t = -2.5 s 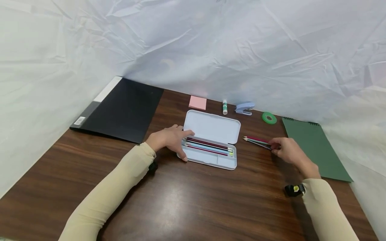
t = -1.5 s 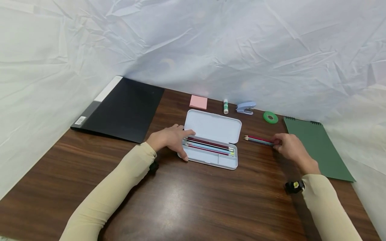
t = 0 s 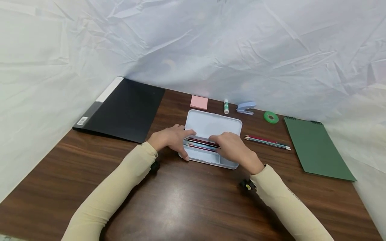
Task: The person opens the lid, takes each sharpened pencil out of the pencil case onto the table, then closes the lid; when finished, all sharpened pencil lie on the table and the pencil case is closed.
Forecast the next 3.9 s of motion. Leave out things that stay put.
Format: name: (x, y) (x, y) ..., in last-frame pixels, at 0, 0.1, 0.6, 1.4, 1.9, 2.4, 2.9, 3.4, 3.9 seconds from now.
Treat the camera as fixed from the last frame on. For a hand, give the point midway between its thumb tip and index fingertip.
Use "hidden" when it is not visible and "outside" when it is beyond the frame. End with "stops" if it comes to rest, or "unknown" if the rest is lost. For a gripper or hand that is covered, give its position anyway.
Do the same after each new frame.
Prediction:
black striped pencil: hidden hidden (207, 144) (211, 142) (228, 142) (265, 145) (267, 154) (268, 151) (268, 147)
right hand: (214, 147) (214, 146) (210, 146) (212, 146) (234, 147) (269, 149) (271, 157) (275, 152) (277, 148)

